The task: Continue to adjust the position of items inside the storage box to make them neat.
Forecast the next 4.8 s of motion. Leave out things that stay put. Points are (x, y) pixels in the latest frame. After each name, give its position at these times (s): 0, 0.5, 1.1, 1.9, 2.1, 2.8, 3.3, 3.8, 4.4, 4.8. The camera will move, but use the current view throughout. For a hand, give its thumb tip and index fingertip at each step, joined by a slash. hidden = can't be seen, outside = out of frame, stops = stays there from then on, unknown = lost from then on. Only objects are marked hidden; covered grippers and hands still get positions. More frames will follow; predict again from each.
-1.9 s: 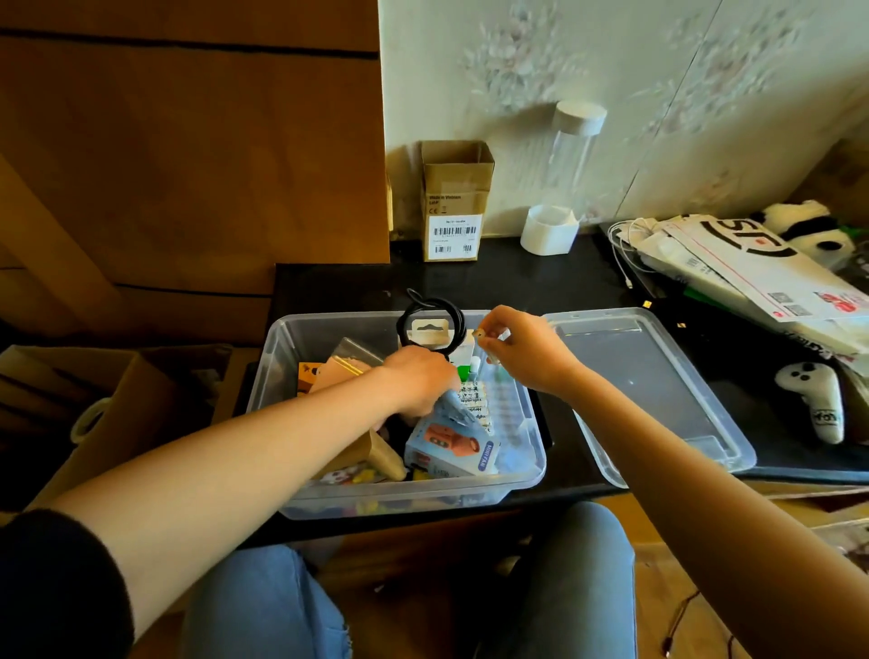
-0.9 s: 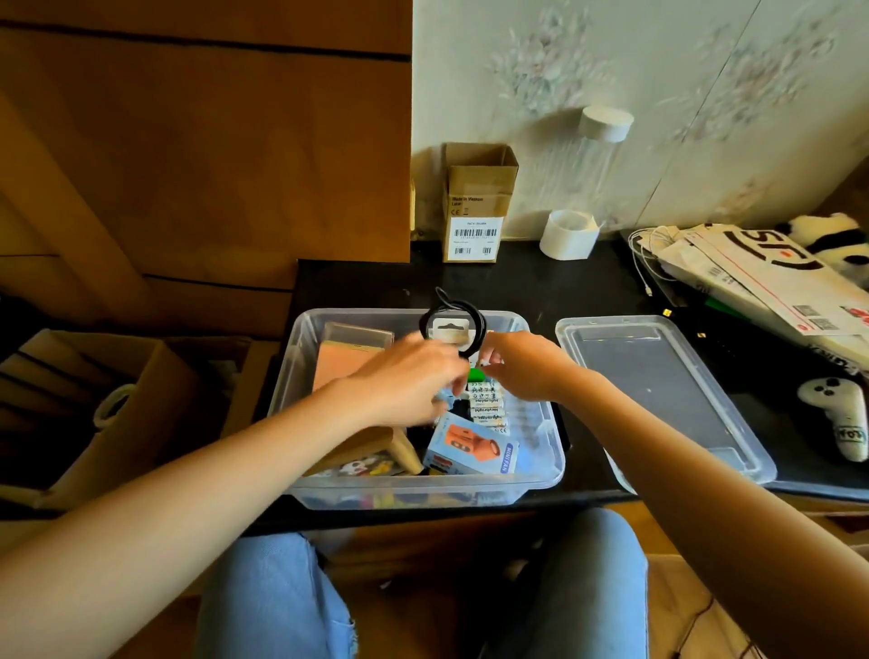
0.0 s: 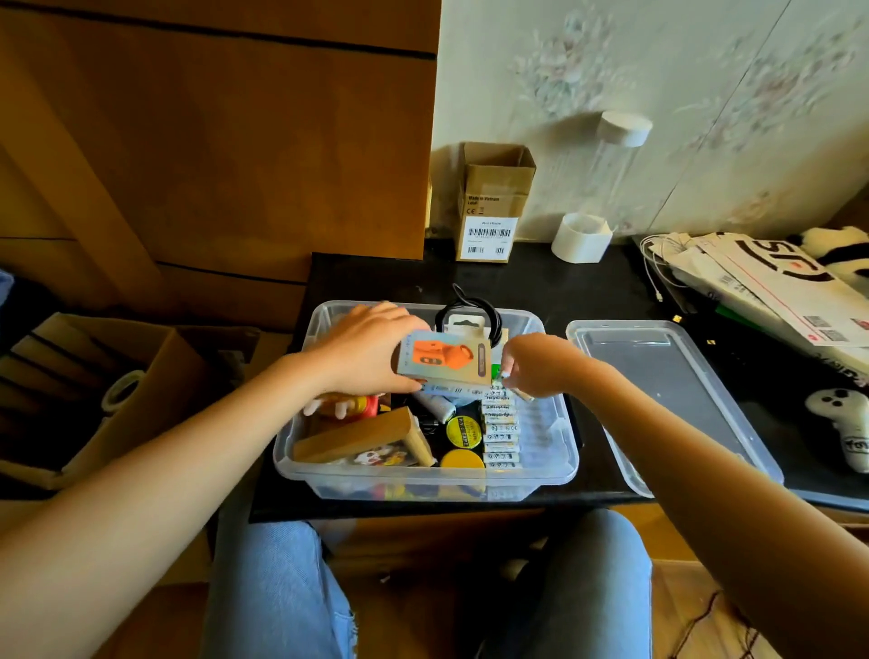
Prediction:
light blue carton with orange fan picture: (444, 357) (437, 352) (436, 354) (409, 334) (392, 351) (381, 330) (364, 361) (344, 369) (347, 338) (334, 311)
coiled black cable: (470, 317) (470, 317) (470, 317) (470, 317) (467, 324) (466, 451) (463, 462) stops
light blue wipes packet: (459, 391) (459, 391) (459, 391) (459, 391) (459, 391) (459, 391) (439, 368) (479, 375) (476, 418) (464, 436)
left hand: (426, 385)/(432, 333) (418, 383)/(405, 333) (414, 383)/(408, 329) (391, 330)/(379, 290) (374, 332)/(366, 311) (340, 290)/(353, 302) (330, 311)/(347, 327) (304, 297)/(326, 329) (267, 281)/(310, 310) (240, 271)/(281, 294)
right hand: (502, 374)/(507, 368) (496, 426)/(494, 416) (481, 438)/(490, 407) (484, 340)/(484, 359) (487, 339)/(480, 355) (472, 436)/(484, 442) (441, 375)/(444, 359) (498, 383)/(502, 367) (445, 372)/(457, 378) (347, 339)/(400, 319)

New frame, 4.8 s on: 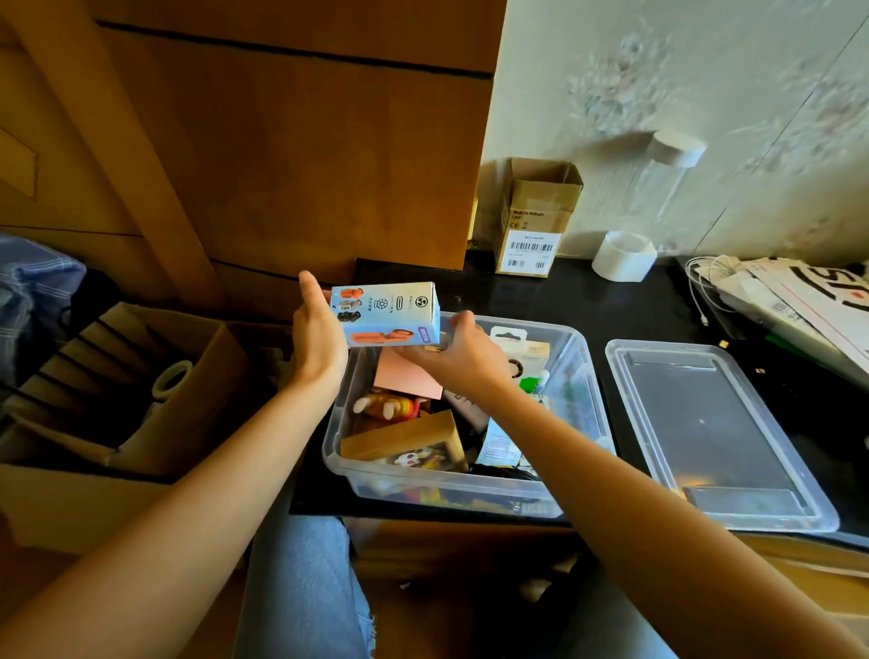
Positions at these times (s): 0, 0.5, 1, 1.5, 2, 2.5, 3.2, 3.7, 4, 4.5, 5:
light blue carton with orange fan picture: (386, 315) (415, 290) (489, 287) (504, 279) (458, 284) (438, 300) (468, 308) (468, 316) (470, 317) (518, 330) (535, 349)
beige folding handheld fan: (513, 370) (506, 368) (499, 366) (480, 400) (461, 441) stops
left hand: (303, 273)/(338, 296) (357, 247)/(380, 274) (436, 276)/(459, 292) (489, 282)/(490, 282) (456, 302)/(435, 269) (437, 320)/(412, 282) (465, 329)/(442, 287) (466, 336)/(446, 296) (468, 337)/(448, 294) (492, 333)/(511, 329) (478, 330)/(491, 338)
right hand: (395, 343)/(444, 327) (477, 345)/(473, 335) (480, 370)/(506, 379) (483, 412)/(499, 410) (506, 387)/(505, 399) (470, 381)/(467, 383) (544, 448)/(538, 419) (540, 442)/(529, 421) (502, 449)/(528, 434) (539, 332)/(528, 325) (552, 332)/(544, 315)

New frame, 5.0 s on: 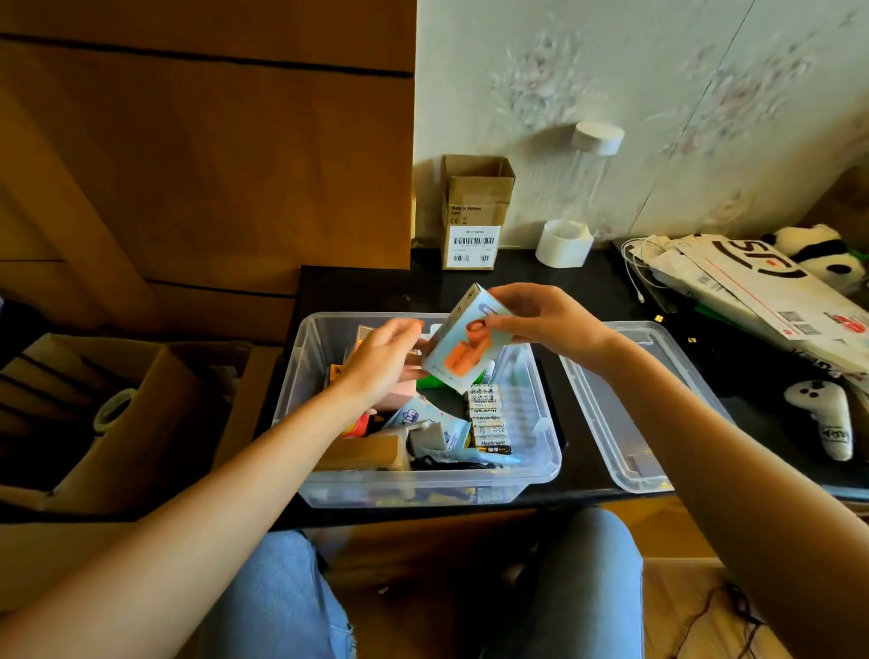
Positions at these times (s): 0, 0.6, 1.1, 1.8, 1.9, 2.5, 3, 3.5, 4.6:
light blue carton with orange fan picture: (467, 340) (452, 356) (449, 374) (453, 365) stops
light blue wipes packet: (429, 420) (461, 429) (458, 432) (449, 434) (445, 430) (427, 397) (426, 366) (404, 388) hidden
beige folding handheld fan: (414, 438) hidden hidden hidden hidden hidden (429, 419) (468, 400) (476, 388)
clear box of pink sticky notes: (394, 391) (394, 391) (394, 391) (394, 391) (394, 391) (394, 391) (394, 391) (394, 391) (383, 360)
left hand: (415, 326)/(430, 333) (455, 432)/(444, 422) (463, 436)/(451, 396) (431, 447)/(432, 416) (433, 441)/(430, 413) (436, 417)/(420, 383) (433, 377)/(417, 356) (381, 377)/(408, 338) (437, 419)/(444, 405)
right hand: (484, 322)/(478, 306) (454, 374)/(456, 338) (452, 374)/(441, 341) (486, 371)/(480, 375) (483, 388)/(472, 388) (438, 408)/(459, 409) (418, 435)/(408, 410) (470, 396)/(478, 381) (464, 381)/(490, 371)

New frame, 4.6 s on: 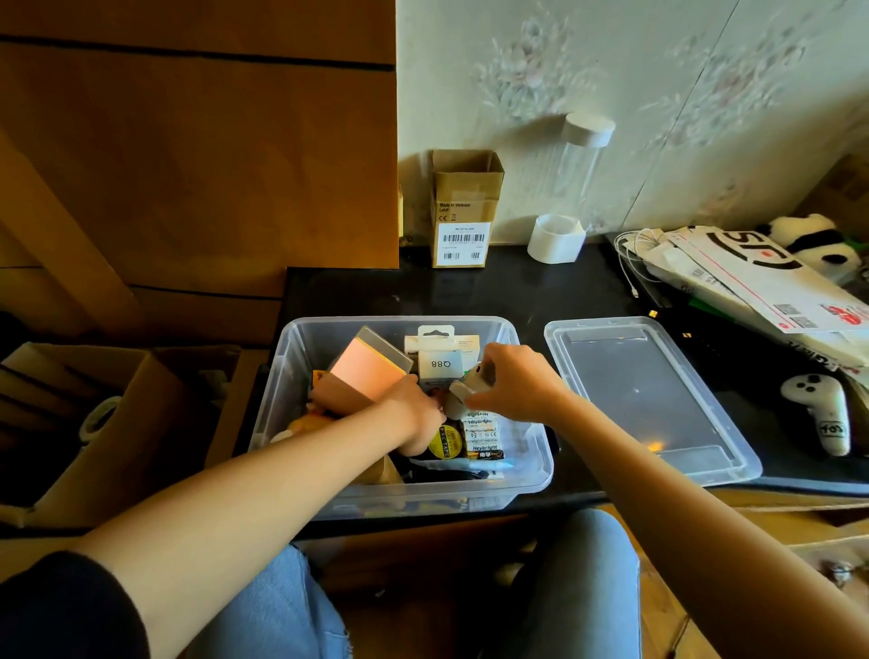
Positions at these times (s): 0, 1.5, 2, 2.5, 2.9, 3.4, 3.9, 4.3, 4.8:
beige folding handheld fan: (466, 394) (482, 378) (446, 407) (462, 394) (461, 383) (453, 401) stops
clear box of pink sticky notes: (364, 371) (368, 365) (372, 376) (359, 366) (359, 366) (359, 366) (349, 360) (338, 360) (375, 361)
left hand: (426, 426)/(435, 410) (452, 429)/(459, 415) (382, 413)/(355, 427) (444, 376)/(439, 349) (463, 381)/(468, 353) (437, 413)/(458, 382) (401, 399)/(402, 401) (388, 394)/(384, 412) (402, 410)/(411, 404)
right hand: (453, 386)/(480, 375) (468, 385)/(479, 355) (442, 382)/(459, 373) (460, 394)/(467, 396) (443, 401)/(463, 392) (438, 411)/(454, 403) (438, 407)/(468, 396) (434, 413)/(458, 393) (442, 407)/(459, 389)

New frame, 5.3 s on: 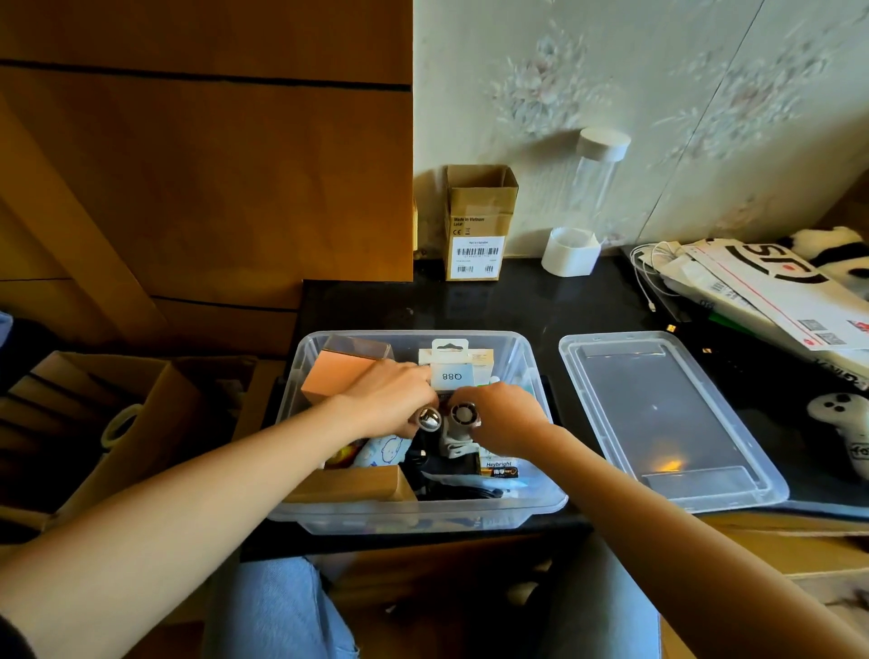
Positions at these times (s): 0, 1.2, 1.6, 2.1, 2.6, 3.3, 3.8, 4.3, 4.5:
beige folding handheld fan: (462, 424) (457, 413) (463, 411) (471, 409) (480, 407) (481, 371) (468, 390) stops
white cylindrical gadget with strap: (428, 420) (447, 429) (466, 445) (457, 446) (458, 442) (456, 432) (462, 437) (466, 452) (465, 449)
left hand: (414, 422)/(417, 410) (449, 429)/(438, 431) (471, 445)/(463, 446) (452, 449)/(467, 428) (466, 436)/(465, 405) (438, 372)/(442, 371) (481, 405)/(464, 412) (494, 444)/(479, 441) (465, 437)/(471, 421)
right hand: (460, 419)/(449, 397) (459, 420)/(465, 414) (480, 428)/(475, 418) (464, 450)/(480, 433) (491, 401)/(492, 398) (500, 361)/(494, 366) (472, 441)/(473, 422) (481, 438)/(479, 419) (486, 445)/(475, 417)

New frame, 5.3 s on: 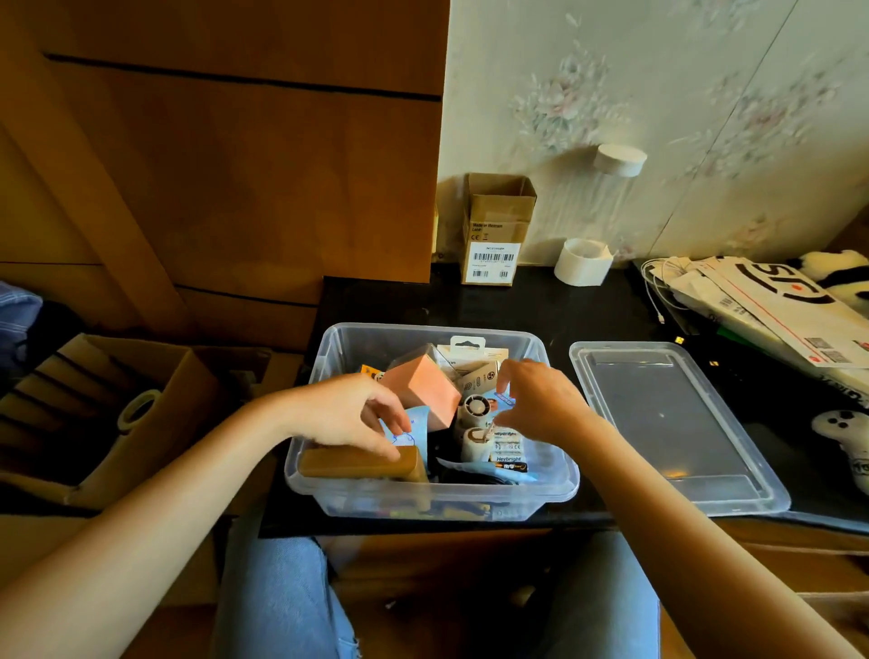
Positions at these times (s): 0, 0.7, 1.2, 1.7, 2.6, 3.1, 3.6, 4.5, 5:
coiled black cable: (470, 477) (463, 459) (447, 373) (392, 349) hidden hidden hidden hidden hidden
light blue wipes packet: (490, 470) (504, 473) (447, 408) (423, 350) hidden hidden hidden hidden hidden
wooden picture frame: (361, 462) (362, 433) (355, 399) (380, 414) (385, 376) (391, 367) (365, 346) (343, 363) (355, 355)
white cylindrical gadget with strap: (477, 444) (477, 444) (477, 444) (477, 444) (477, 444) (477, 444) (477, 444) (477, 444) (449, 447)
round yellow container: hidden hidden (462, 479) (462, 479) (454, 480) (480, 491) (456, 430) hidden hidden
left hand: (404, 454)/(413, 432) (387, 416)/(396, 402) (343, 344)/(351, 354) (383, 360)/(387, 378) (362, 336)/(386, 322) (364, 335)/(383, 313) (336, 334)/(364, 345) (317, 338)/(345, 351) (323, 326)/(345, 328)
right hand: (492, 408)/(495, 381) (468, 468)/(467, 437) (457, 368)/(456, 374) (436, 340)/(435, 357) (454, 485)/(437, 468) (448, 476)/(440, 473) (442, 412)/(442, 407) (441, 406)/(443, 408) (450, 470)/(460, 444)

